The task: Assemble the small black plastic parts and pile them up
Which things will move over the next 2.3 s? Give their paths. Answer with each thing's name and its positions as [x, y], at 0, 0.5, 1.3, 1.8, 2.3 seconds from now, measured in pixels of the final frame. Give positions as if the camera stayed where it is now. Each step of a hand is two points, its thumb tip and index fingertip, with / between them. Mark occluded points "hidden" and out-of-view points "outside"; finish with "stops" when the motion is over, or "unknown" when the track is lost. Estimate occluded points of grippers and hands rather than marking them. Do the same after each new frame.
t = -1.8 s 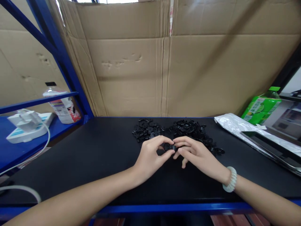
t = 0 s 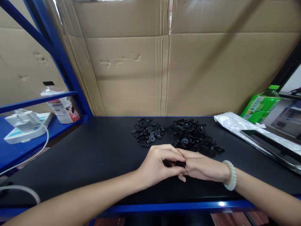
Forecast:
small black plastic part: [180, 164] [180, 163] [177, 142] hidden hidden
large pile of black plastic parts: [193, 135] [193, 135] [193, 135] [199, 137] [199, 135]
left hand: [187, 171]/[190, 163] [183, 167]/[187, 161] [175, 144]/[175, 140] [181, 142]/[175, 130] [189, 131]/[176, 123]
right hand: [186, 173]/[175, 162] [188, 172]/[179, 161] [188, 153]/[181, 143] [205, 131]/[199, 118] [213, 130]/[209, 121]

